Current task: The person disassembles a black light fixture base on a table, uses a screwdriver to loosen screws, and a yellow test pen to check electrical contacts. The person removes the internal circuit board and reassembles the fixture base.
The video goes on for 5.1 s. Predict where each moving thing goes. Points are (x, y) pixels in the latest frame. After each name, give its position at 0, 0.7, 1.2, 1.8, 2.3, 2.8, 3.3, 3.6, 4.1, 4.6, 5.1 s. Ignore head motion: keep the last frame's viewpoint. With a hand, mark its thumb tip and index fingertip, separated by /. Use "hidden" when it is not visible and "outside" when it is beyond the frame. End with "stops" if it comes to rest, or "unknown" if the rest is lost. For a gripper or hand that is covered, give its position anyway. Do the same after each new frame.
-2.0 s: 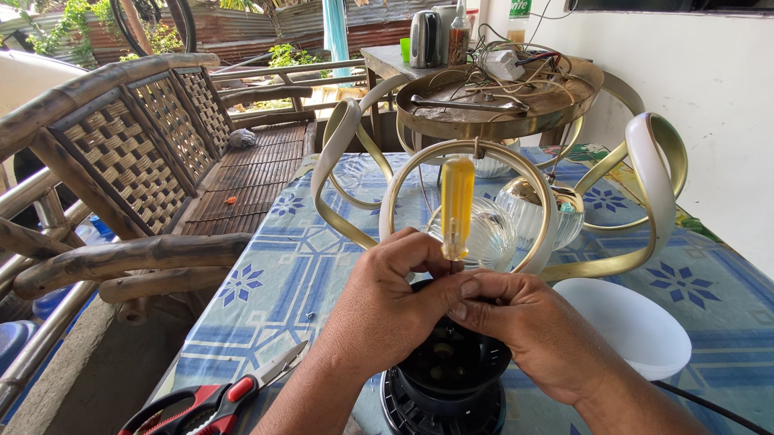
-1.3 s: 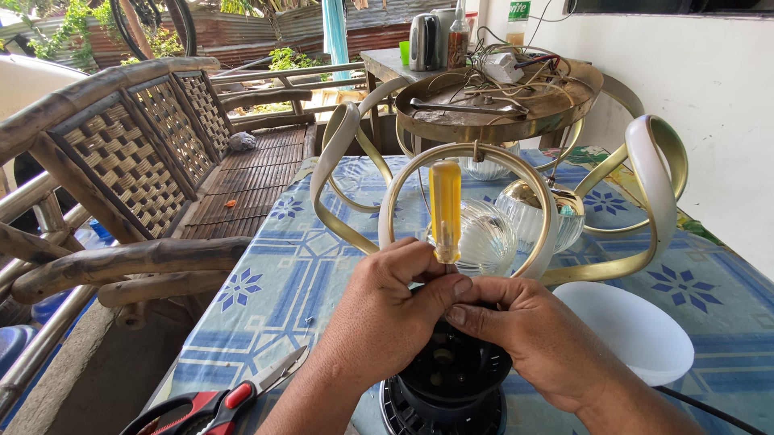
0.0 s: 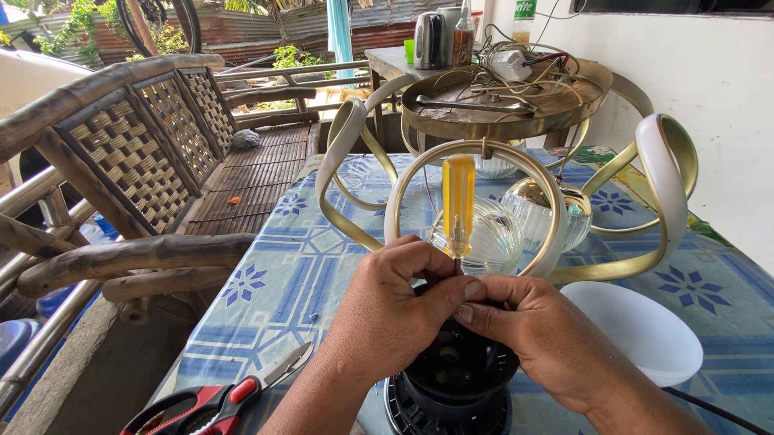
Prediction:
yellow-handled screwdriver: (458, 236) (454, 241) (450, 243) (463, 238) (449, 236) (427, 236) (406, 229) (379, 250) (331, 236) (366, 259) (369, 255)
black light fixture base: (452, 378) (452, 379) (452, 382) (453, 382) (454, 379) (452, 368) (448, 368) (455, 358) (457, 345) (452, 335) (453, 335)
left hand: (469, 286)/(455, 286) (462, 286)/(450, 293) (462, 284)/(450, 291) (464, 286)/(450, 290) (461, 285)/(454, 291) (459, 295)/(464, 306) (451, 284)/(458, 295) (449, 272)/(461, 278) (403, 242)/(425, 267) (442, 286)/(434, 296) (438, 282)/(425, 299)
right hand: (461, 309)/(443, 318) (462, 308)/(442, 315) (460, 310)/(444, 316) (463, 309)/(440, 313) (468, 303)/(446, 299) (501, 354)/(462, 320) (489, 363)/(453, 306) (492, 357)/(462, 297) (488, 344)/(460, 302) (464, 352)/(456, 305) (462, 355)/(455, 301)

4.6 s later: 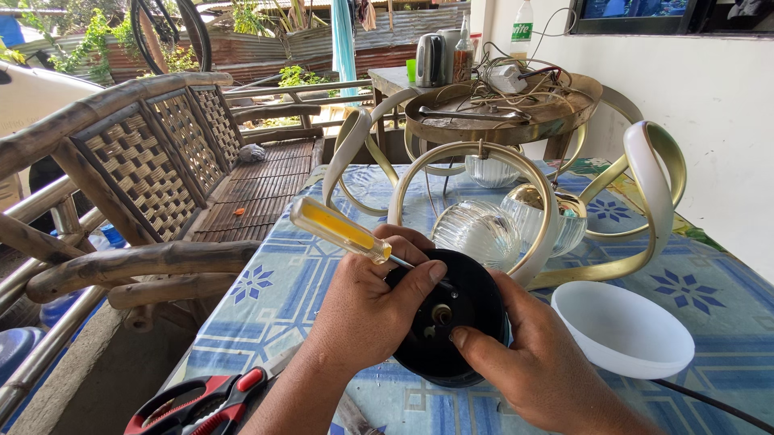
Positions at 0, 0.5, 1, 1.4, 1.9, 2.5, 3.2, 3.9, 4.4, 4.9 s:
yellow-handled screwdriver: (370, 247) (373, 243) (375, 241) (389, 246) (408, 254) (396, 236) (407, 243) (404, 239) (387, 231) (383, 232)
left hand: (440, 271)/(432, 281) (436, 267)/(424, 283) (440, 267)/(428, 279) (454, 267)/(436, 279) (458, 271)/(417, 229) (422, 249)/(414, 241) (436, 260)/(420, 250) (433, 257)/(419, 245) (421, 243)/(408, 236) (413, 250)/(405, 229)
right hand: (461, 336)/(453, 295) (459, 338)/(452, 291) (458, 336)/(454, 269) (451, 295)/(433, 276) (452, 284)/(452, 286) (414, 351)/(478, 229) (415, 345)/(444, 261) (430, 375)/(454, 254) (428, 372)/(457, 254) (422, 375)/(455, 252)

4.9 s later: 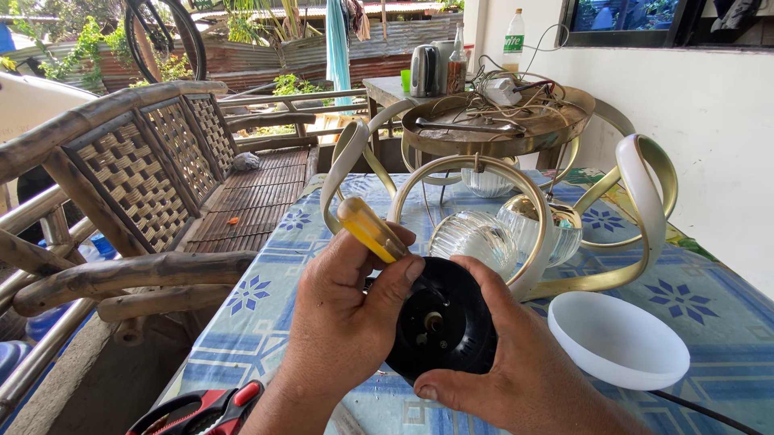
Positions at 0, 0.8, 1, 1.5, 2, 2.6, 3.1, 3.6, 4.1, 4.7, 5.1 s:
yellow-handled screwdriver: (385, 245) (398, 249) (419, 243) (421, 240) (442, 229) (471, 219) (492, 226) (481, 225) (469, 231) (457, 233) (449, 237)
black light fixture base: (441, 323) (450, 327) (438, 347) (438, 358) (443, 354) (448, 351) (446, 357) (450, 358) (441, 362) stops
left hand: (415, 263)/(406, 242) (427, 268)/(419, 247) (442, 256)/(424, 255) (440, 267)/(434, 278) (444, 274)/(445, 261) (446, 280)/(452, 264) (441, 296)/(458, 285) (434, 306)/(447, 285) (451, 311)/(453, 292) (444, 313)/(446, 303) (444, 311)/(444, 300)
right hand: (424, 389)/(455, 263) (432, 373)/(457, 265) (437, 366)/(441, 276) (457, 273)/(443, 240) (438, 252)/(424, 237) (447, 232)/(465, 228) (476, 225)/(455, 198) (464, 240)/(450, 236) (444, 246)/(441, 250) (435, 252)/(429, 259) (461, 236)/(446, 189)

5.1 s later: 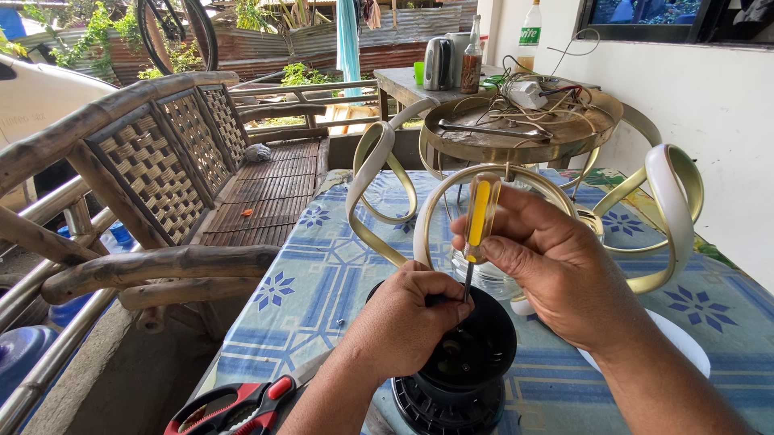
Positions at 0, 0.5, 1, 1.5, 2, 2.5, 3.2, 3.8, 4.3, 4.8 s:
right hand: (488, 243)/(472, 195) (471, 249)/(477, 236) (472, 259)/(450, 227) (455, 259)/(451, 239) (470, 258)/(466, 251) (477, 253)/(455, 223) (472, 256)/(453, 231) (465, 268)/(457, 242) (463, 255)/(479, 247) (472, 256)/(471, 241)

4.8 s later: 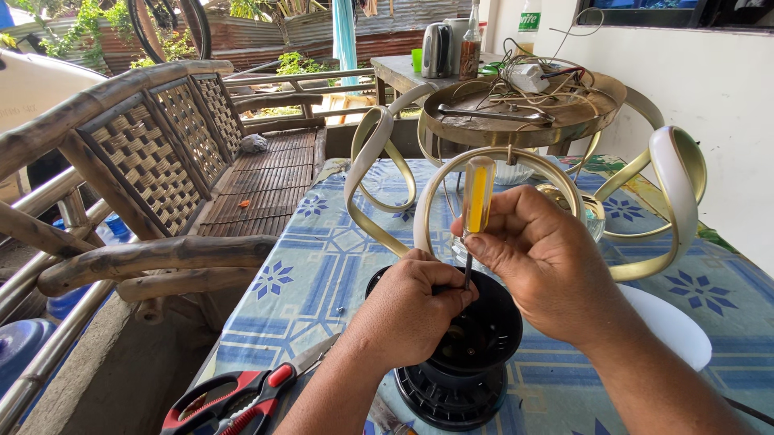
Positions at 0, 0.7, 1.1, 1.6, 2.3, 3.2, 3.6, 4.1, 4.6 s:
yellow-handled screwdriver: (474, 224) (479, 220) (470, 226) (482, 222) (471, 228) (468, 229) (473, 228) (412, 186) (347, 218)
black light fixture base: (461, 359) (460, 359) (460, 359) (462, 361) (462, 362) (465, 359) (460, 360) (463, 351) (504, 336)
left hand: (469, 299)/(473, 294) (472, 299)/(471, 295) (471, 298)/(475, 294) (472, 299)/(473, 296) (473, 302)/(475, 297) (472, 302)/(474, 298) (470, 302)/(476, 297) (445, 251)/(456, 257) (367, 262)/(365, 275)
right hand: (472, 240)/(471, 225) (462, 240)/(462, 230) (468, 243)/(452, 220) (463, 234)/(477, 225) (466, 245)/(456, 234) (470, 244)/(459, 234) (459, 241)/(481, 235) (464, 261)/(463, 247) (531, 282)/(518, 269)

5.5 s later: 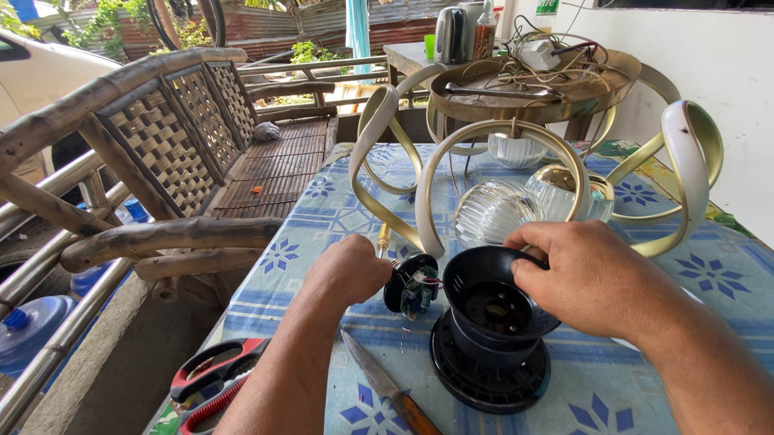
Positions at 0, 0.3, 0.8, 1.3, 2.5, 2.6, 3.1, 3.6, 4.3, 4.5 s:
black light fixture base: (495, 327) (493, 334) (493, 333) (490, 327) (479, 337) (483, 336) (487, 292) (496, 323) (480, 345) (474, 337)
black round cover with circuit board: (412, 285) (412, 285) (413, 296) (392, 276) (385, 259) (391, 261) (380, 240) (381, 256) (403, 273) (405, 271)
left hand: (380, 271)/(367, 273) (385, 276)/(380, 255) (394, 282)/(405, 274) (378, 243)/(377, 257) (373, 212)/(381, 223) (381, 213)/(389, 225) (358, 205)/(370, 219) (363, 207)/(390, 214) (408, 218)/(411, 232) (411, 217)/(412, 231)
right hand: (509, 266)/(507, 246) (514, 286)/(517, 257) (513, 267)/(505, 273) (511, 371)/(500, 237) (530, 337)/(485, 224) (537, 317)/(486, 221) (577, 233)/(508, 239) (585, 251)/(516, 240) (532, 342)/(479, 244) (523, 350)/(472, 246)

